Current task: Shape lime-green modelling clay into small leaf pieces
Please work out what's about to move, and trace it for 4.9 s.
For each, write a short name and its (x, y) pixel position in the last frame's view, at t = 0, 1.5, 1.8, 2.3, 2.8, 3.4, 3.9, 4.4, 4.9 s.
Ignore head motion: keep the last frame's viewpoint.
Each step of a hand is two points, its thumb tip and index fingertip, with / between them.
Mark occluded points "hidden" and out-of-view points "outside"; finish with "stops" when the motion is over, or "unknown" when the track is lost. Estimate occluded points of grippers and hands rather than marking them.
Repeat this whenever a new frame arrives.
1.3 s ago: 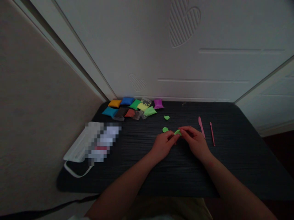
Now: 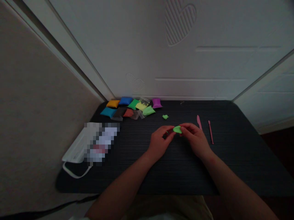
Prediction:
left hand: (175, 134)/(176, 128) (177, 135)/(177, 128) (174, 134)/(175, 131) (174, 135)/(175, 133) (174, 134)/(174, 134) (174, 133)/(175, 132) (174, 131)/(174, 129) (170, 127)/(172, 127) (175, 133)/(176, 128)
right hand: (181, 129)/(180, 126) (181, 130)/(179, 128) (179, 133)/(176, 128) (178, 135)/(175, 132) (178, 134)/(175, 131) (178, 133)/(176, 132) (177, 133)/(175, 133) (177, 132)/(175, 131) (177, 131)/(174, 135)

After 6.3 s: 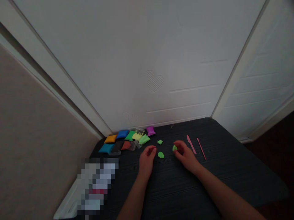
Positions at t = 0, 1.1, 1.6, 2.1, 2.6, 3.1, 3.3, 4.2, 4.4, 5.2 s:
lime-green clay piece: (175, 148) (178, 156) (178, 156) (177, 156) (175, 156) (174, 156) (174, 155) (173, 152) stops
flat lime-green clay leaf: (161, 155) (165, 153) (167, 154) (155, 152) stops
left hand: (157, 149)/(157, 147) (165, 155)/(164, 153) (167, 156)/(166, 154) (154, 153)/(155, 151) (151, 153)/(153, 148) (172, 149)/(177, 158) (172, 147)/(175, 153) (172, 151)/(174, 149) (172, 151)/(174, 148) (174, 155)/(172, 153)
right hand: (175, 152)/(173, 146) (170, 155)/(168, 149) (170, 156)/(168, 156) (177, 146)/(173, 144) (177, 147)/(173, 147) (173, 143)/(170, 141) (171, 141)/(165, 142) (174, 140)/(169, 142) (174, 140)/(171, 142) (175, 139)/(172, 141)

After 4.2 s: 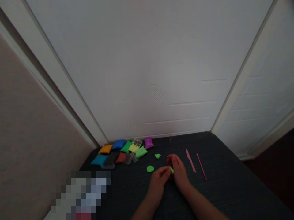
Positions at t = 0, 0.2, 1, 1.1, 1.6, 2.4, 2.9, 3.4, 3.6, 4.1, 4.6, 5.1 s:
lime-green clay piece: (172, 170) (173, 170) (172, 171) (169, 168) (161, 164) (162, 166) (164, 166) (162, 165) (164, 168) (161, 169) stops
left hand: (171, 170)/(173, 167) (171, 170)/(173, 165) (173, 174)/(171, 171) (171, 171)/(168, 168) (162, 167)/(161, 164) (160, 167)/(161, 165) (164, 171)/(164, 163) (163, 169)/(164, 165) (164, 170)/(165, 167) (163, 171)/(163, 167) (161, 169)/(161, 171) (159, 165)/(161, 168)
right hand: (174, 156)/(168, 158) (174, 156)/(170, 158) (175, 155)/(171, 157) (174, 156)/(171, 157) (166, 171)/(160, 161) (166, 168)/(162, 163) (167, 168)/(167, 166) (168, 169)/(164, 164) (166, 174)/(160, 163) (164, 175)/(158, 166) (163, 176)/(160, 168) (163, 172)/(161, 173)

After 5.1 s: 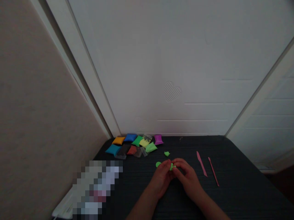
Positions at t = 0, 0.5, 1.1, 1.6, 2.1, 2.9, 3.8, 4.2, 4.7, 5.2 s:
lime-green clay piece: (172, 167) (173, 168) (177, 163) (175, 161) (174, 161) (172, 161) (181, 157) (177, 161) stops
left hand: (170, 161)/(172, 164) (171, 161)/(175, 168) (172, 161)/(174, 163) (173, 162)/(174, 158) (175, 163)/(175, 160) (173, 162)/(169, 156) (172, 161)/(169, 155) (173, 163)/(168, 155) (177, 165)/(176, 160) (174, 163)/(173, 162)
right hand: (175, 168)/(172, 168) (176, 166)/(174, 167) (180, 160)/(177, 163) (178, 161)/(174, 161) (177, 162)/(178, 160) (176, 164)/(175, 160) (189, 154)/(189, 151) (181, 160)/(180, 158) (178, 164)/(178, 160) (176, 167)/(176, 159)

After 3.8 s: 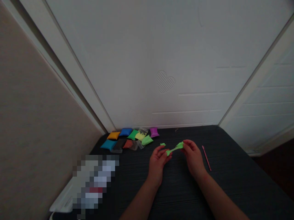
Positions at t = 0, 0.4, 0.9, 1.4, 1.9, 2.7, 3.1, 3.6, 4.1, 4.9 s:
lime-green clay piece: (175, 148) (171, 151) stops
left hand: (166, 152)/(164, 147) (167, 153)/(163, 146) (171, 155)/(171, 151) (169, 154)/(168, 153) (166, 152)/(167, 153) (169, 153)/(169, 147) stops
right hand: (183, 144)/(183, 142) (175, 150)/(175, 148) (172, 154)/(173, 151) (171, 157)/(170, 150) (172, 155)/(169, 154) (173, 152)/(171, 154) (172, 155)/(173, 155) (171, 156)/(169, 151) (172, 154)/(171, 152) (172, 152)/(171, 151)

